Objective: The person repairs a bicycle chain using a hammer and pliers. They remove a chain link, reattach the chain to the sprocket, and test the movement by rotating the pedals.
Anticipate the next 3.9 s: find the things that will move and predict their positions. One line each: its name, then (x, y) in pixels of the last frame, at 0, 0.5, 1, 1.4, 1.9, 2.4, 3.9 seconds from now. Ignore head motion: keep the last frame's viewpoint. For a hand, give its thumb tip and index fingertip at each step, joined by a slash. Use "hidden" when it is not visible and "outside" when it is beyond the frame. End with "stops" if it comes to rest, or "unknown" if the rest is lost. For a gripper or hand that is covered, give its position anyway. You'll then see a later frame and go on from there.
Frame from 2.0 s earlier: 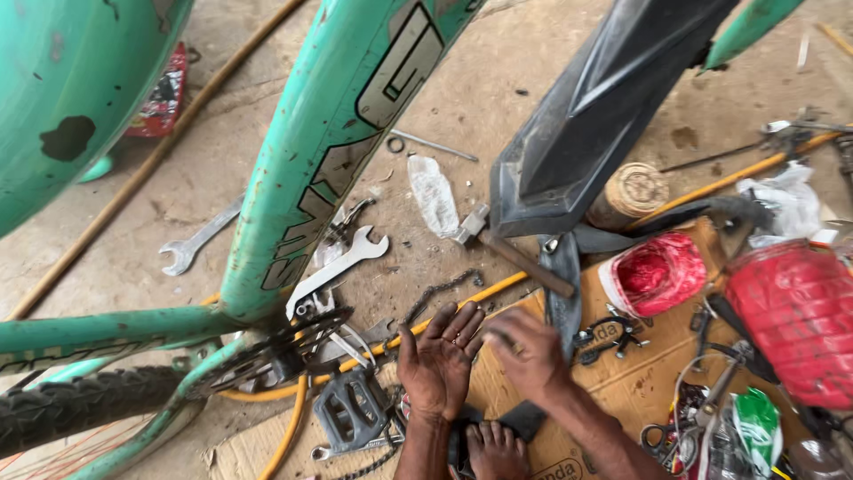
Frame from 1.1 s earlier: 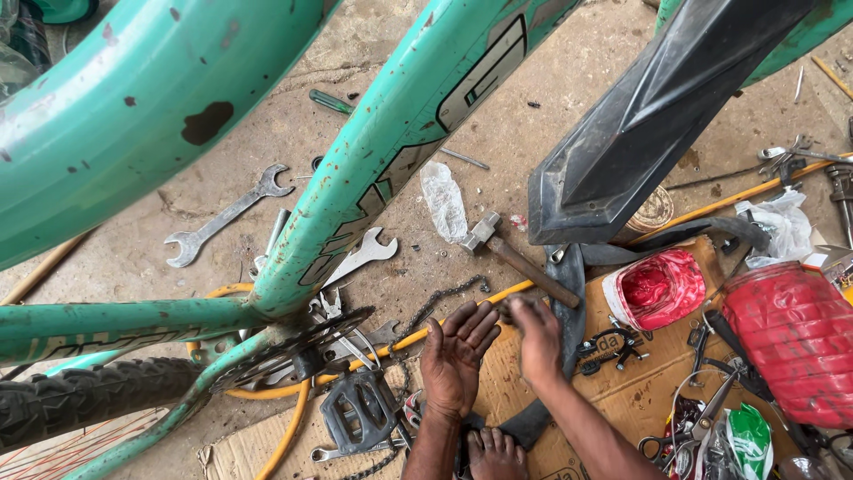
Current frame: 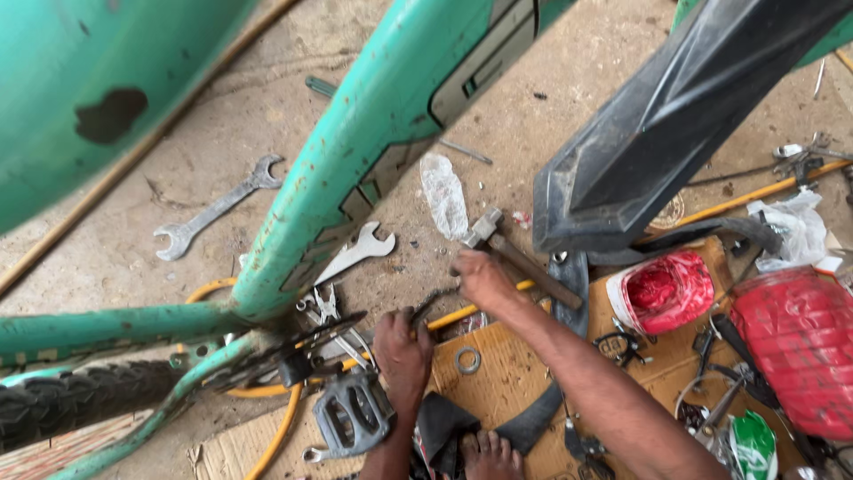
short piece of bicycle chain: (435, 295) (429, 285) (435, 280) (440, 280) (436, 281) (432, 281) (436, 273)
left hand: (421, 323)/(409, 310) (422, 306)/(410, 291) (422, 307)/(419, 293) (430, 305)/(423, 306) stops
right hand: (477, 276)/(465, 277) (472, 270)/(459, 262) (465, 292)/(467, 283) (472, 277)/(475, 275) (462, 276)/(467, 269) (463, 270)/(472, 265) (519, 261)/(527, 233)

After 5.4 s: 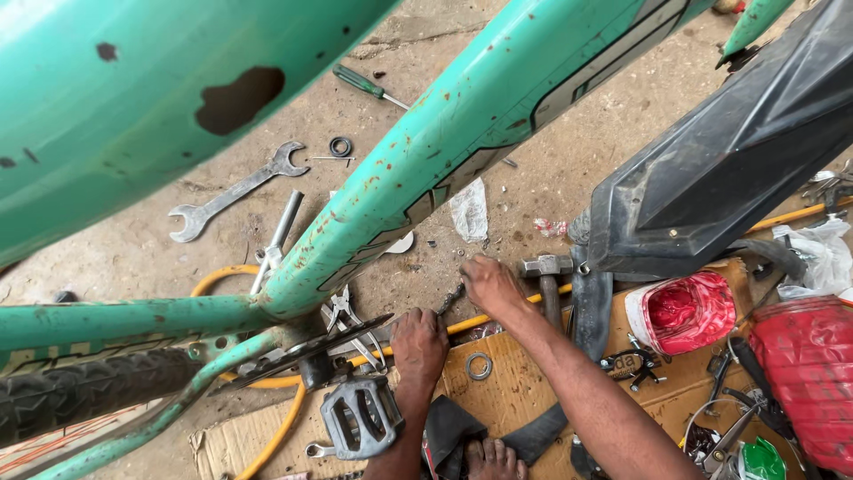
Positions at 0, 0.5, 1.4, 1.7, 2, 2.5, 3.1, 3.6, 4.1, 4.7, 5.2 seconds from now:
hammer with wooden handle: (550, 296) (550, 296) (550, 296) (550, 296) (550, 296) (550, 296) (550, 296) (550, 296) (550, 296) (550, 284) (443, 279)
short piece of bicycle chain: (452, 296) (453, 296) (450, 301) (449, 301) (453, 295) (469, 283) (453, 300) (448, 302) (431, 286) (447, 271) (425, 284)
left hand: (439, 319)/(432, 320) (443, 321)/(436, 322) (441, 319)/(434, 323) (441, 321)/(434, 322) (442, 319)/(436, 323) (448, 324)/(438, 315) (444, 317)/(437, 323) (442, 314)/(435, 319) (427, 299)/(418, 299) (425, 301)/(419, 301) (422, 293)/(416, 295)
right hand: (467, 276)/(468, 272) (478, 269)/(477, 273) (461, 303)/(463, 290) (458, 303)/(458, 293) (462, 287)/(455, 281) (365, 282)/(355, 272) (452, 284)/(442, 268) (459, 304)/(449, 285) (441, 283)/(436, 271) (543, 305)/(564, 258) (438, 285)/(449, 258)

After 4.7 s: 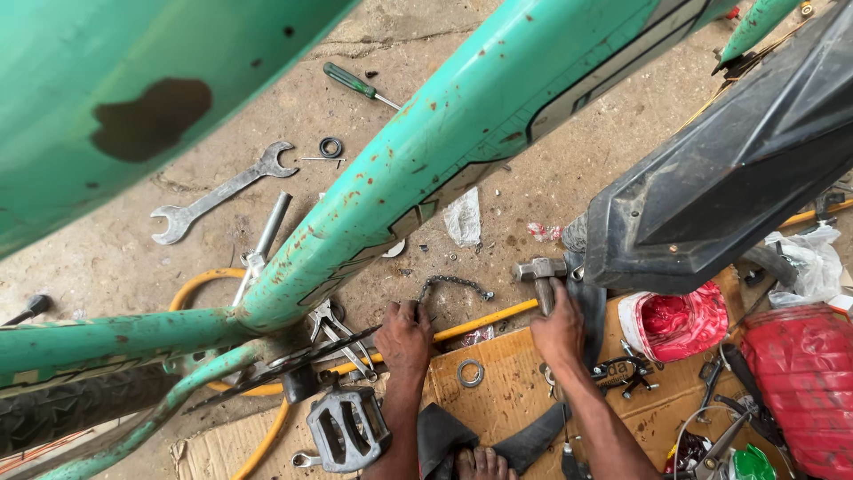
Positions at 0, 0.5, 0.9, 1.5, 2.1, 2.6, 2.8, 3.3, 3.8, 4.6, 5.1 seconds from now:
hammer with wooden handle: (546, 296) (437, 293) (549, 364) stops
short piece of bicycle chain: (443, 279) (420, 292) (409, 295) (392, 347) (369, 422) (474, 422) (498, 353) (473, 414) outside hidden hidden
long bicycle chain: outside outside outside outside outside outside outside outside outside (342, 441) outside
left hand: (420, 310)/(414, 310) (417, 302)/(411, 304) (399, 332)/(391, 321) (396, 425)/(395, 397) (352, 419)/(350, 404) (459, 439)/(460, 427) (448, 404)/(444, 388) (465, 442)/(462, 435) outside outside outside
right hand: (539, 315)/(561, 268) (432, 296)/(444, 268) (487, 302)/(490, 287) (416, 465)/(389, 429) (386, 473)/(384, 442) (489, 426)/(478, 414) (490, 382)/(487, 355) (470, 423)/(462, 395) outside (592, 288)/(594, 282) outside

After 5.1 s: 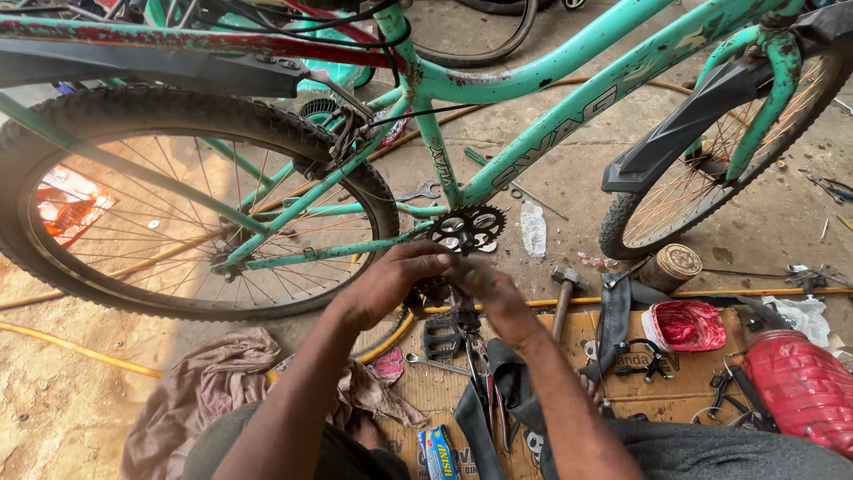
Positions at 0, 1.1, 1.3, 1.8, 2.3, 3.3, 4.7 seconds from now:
long bicycle chain: (433, 287) (392, 285) (386, 290) (421, 261) (329, 302) (322, 303) (320, 264)
left hand: (444, 258)/(455, 265) (279, 287)/(274, 295) (385, 285)/(392, 281) (411, 277)/(417, 265) (274, 259)/(279, 270) (271, 230)/(275, 224) (245, 298)/(222, 308)
right hand: (474, 278)/(451, 271) (498, 264)/(498, 255) (432, 286)/(430, 256) (442, 266)/(447, 253) (384, 313)/(385, 308) (278, 250)/(280, 240) (376, 235)/(374, 227)

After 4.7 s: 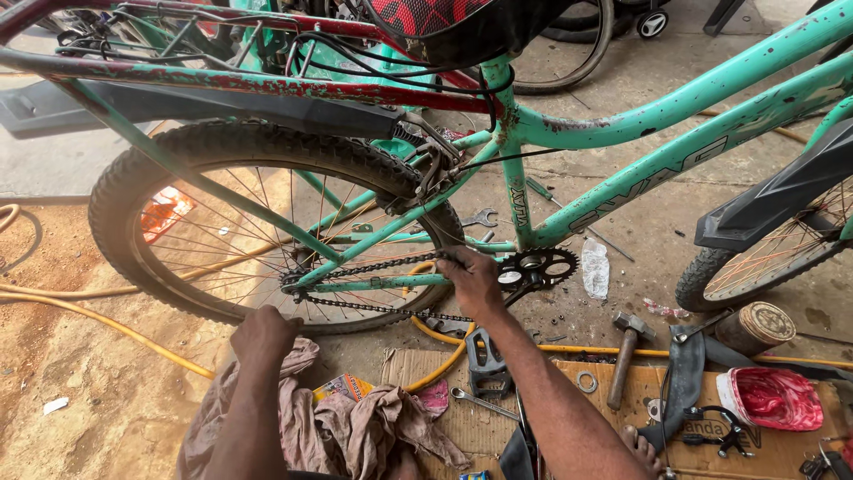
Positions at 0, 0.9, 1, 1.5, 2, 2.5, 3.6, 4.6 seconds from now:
long bicycle chain: (367, 287) (364, 293) (359, 287) (344, 283) (341, 278) (348, 287) (325, 283) (325, 283)
black pedal on crank: (485, 355) (485, 355) (485, 355) (485, 355) (485, 355) hidden (490, 322) (510, 318)
left hand: (300, 316)/(277, 324) (316, 302)/(311, 306) (292, 299)/(285, 304) (253, 284)/(258, 286) (245, 252)/(246, 257) (285, 295)/(274, 303) (418, 279)/(411, 282) (422, 276)/(413, 278)
right hand: (436, 267)/(435, 258) (424, 243)/(422, 239) (424, 243)/(424, 235) (420, 266)/(422, 257) (413, 226)/(416, 231) (409, 278)/(413, 268) (476, 362)/(487, 341) (505, 369)/(509, 351)

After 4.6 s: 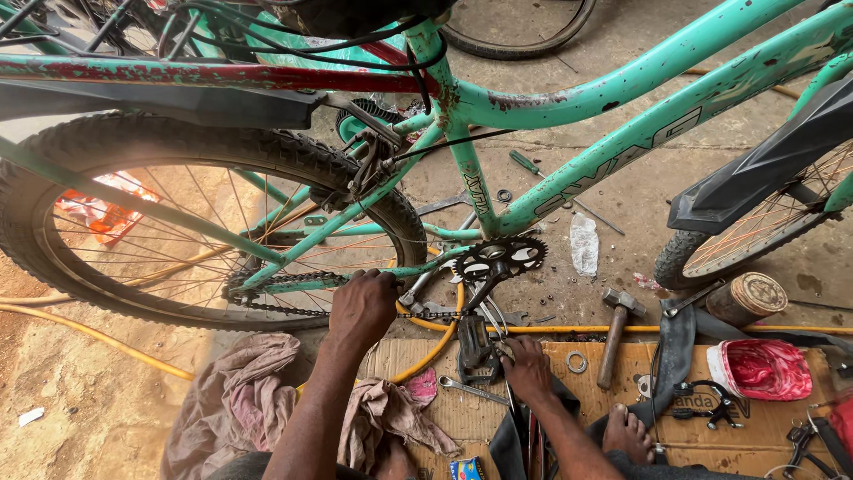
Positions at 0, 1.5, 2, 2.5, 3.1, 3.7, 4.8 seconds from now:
long bicycle chain: (300, 296) (283, 285) (309, 344) (313, 339) (321, 329) (311, 327) (314, 329)
left hand: (398, 285)/(390, 287) (389, 248)/(391, 228) (485, 358)/(469, 368) (487, 343)/(477, 345) (484, 336)/(484, 333) (488, 338)/(485, 334) (478, 340)/(474, 343)
right hand: (503, 362)/(505, 343) (515, 305)/(510, 295) (500, 362)/(497, 359) (498, 354)/(497, 341) (491, 336)/(489, 326) (497, 340)/(489, 329) (485, 348)/(486, 336)

